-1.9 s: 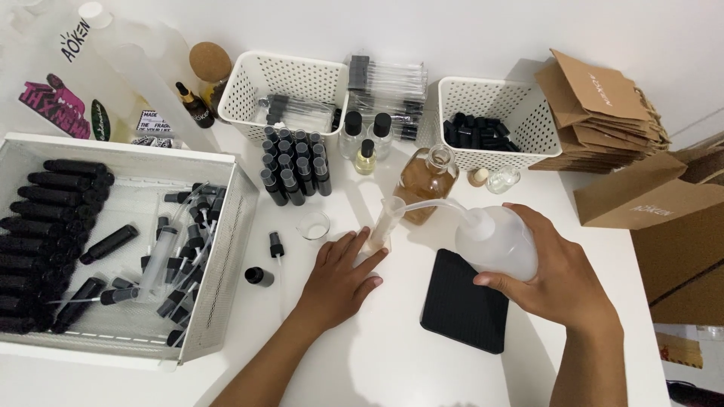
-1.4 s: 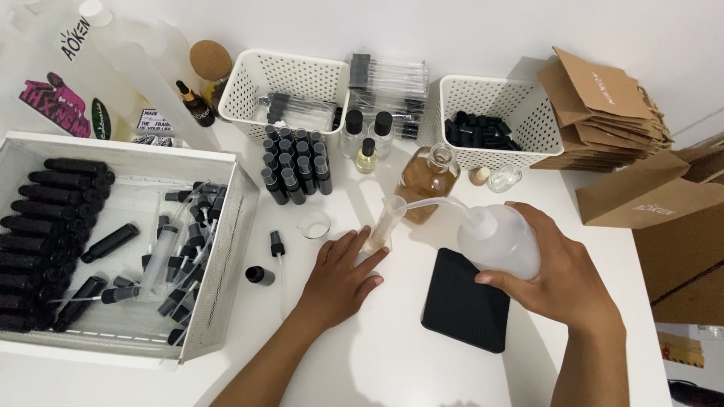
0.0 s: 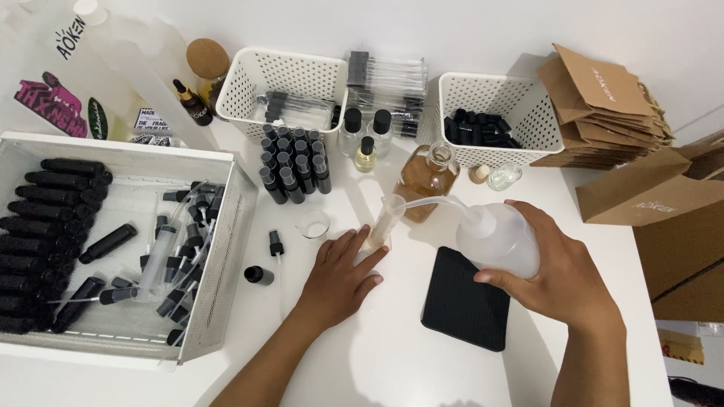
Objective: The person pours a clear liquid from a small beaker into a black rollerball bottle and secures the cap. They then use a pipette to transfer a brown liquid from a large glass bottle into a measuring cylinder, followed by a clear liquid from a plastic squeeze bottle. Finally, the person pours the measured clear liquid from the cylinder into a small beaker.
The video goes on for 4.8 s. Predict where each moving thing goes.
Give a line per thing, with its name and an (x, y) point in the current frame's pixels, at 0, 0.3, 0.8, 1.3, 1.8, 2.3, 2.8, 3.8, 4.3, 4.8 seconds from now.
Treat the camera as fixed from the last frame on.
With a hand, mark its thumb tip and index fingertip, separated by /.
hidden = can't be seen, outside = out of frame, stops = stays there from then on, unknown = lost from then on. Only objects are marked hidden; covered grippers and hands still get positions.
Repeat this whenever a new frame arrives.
translucent plastic squeeze bottle: (499, 240) (499, 239) (499, 239) (499, 239) (499, 239) (500, 240) (500, 240) (497, 239) (483, 236) (516, 212)
right hand: (481, 281)/(513, 204) (481, 281)/(513, 204) (482, 282)/(513, 203) (481, 281)/(512, 204) (481, 282)/(513, 204) (481, 283)/(512, 203) (481, 281)/(511, 205) (478, 281)/(509, 203) (470, 270)/(503, 201) (493, 240)/(548, 194)

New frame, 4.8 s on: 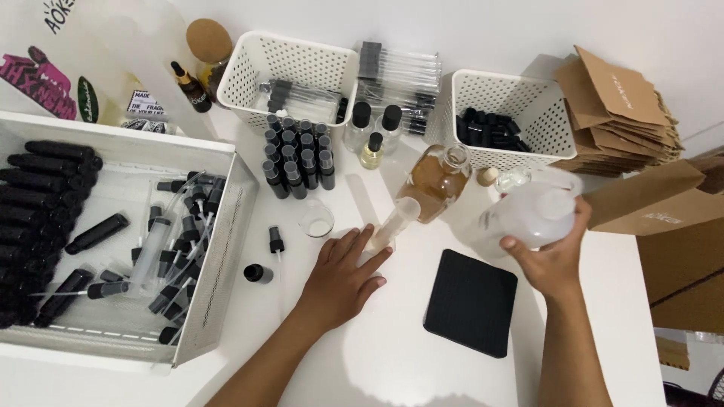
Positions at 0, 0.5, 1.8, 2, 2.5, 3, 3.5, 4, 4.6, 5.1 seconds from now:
plastic measuring cylinder: (393, 226) (393, 226) (393, 226) (393, 226) (393, 226) (396, 223) (432, 249) (417, 258) stops
small glass beaker: (317, 220) (317, 220) (317, 220) (317, 220) (317, 220) (337, 231) (338, 253) (352, 262) stops
left hand: (382, 280)/(389, 253) (380, 276)/(388, 252) (283, 249)/(263, 226) (324, 241)/(306, 209) (311, 242)/(309, 225) (338, 251)/(338, 246) (352, 266)/(327, 248) (365, 278)/(347, 245) stops
right hand: (503, 245)/(562, 201) (505, 224)/(567, 194) (608, 265)/(610, 240) (534, 258)/(534, 249) (451, 262)/(453, 250) (393, 242)/(402, 211) (424, 262)/(414, 230) (424, 273)/(416, 247) stops

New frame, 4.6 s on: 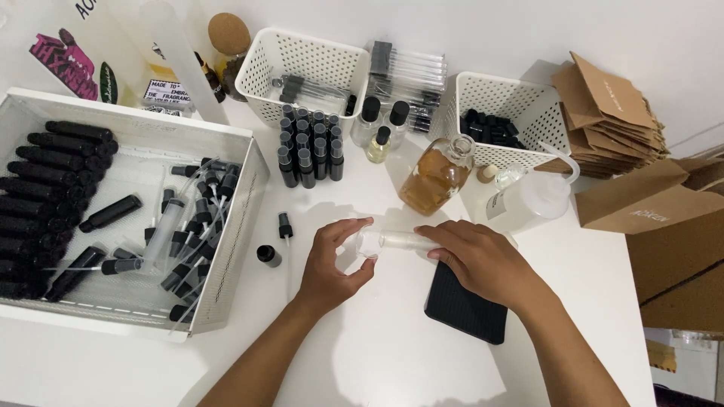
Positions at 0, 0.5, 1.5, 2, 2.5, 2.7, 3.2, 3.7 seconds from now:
plastic measuring cylinder: (423, 242) (425, 242) (422, 242) (420, 243) (415, 247) (415, 246) (442, 247) (500, 250)
right hand: (430, 253)/(421, 231) (432, 254)/(422, 233) (433, 252)/(421, 234) (428, 254)/(417, 240) (428, 259)/(412, 251) (430, 259)/(412, 253) (438, 262)/(428, 230) (498, 263)/(502, 234)

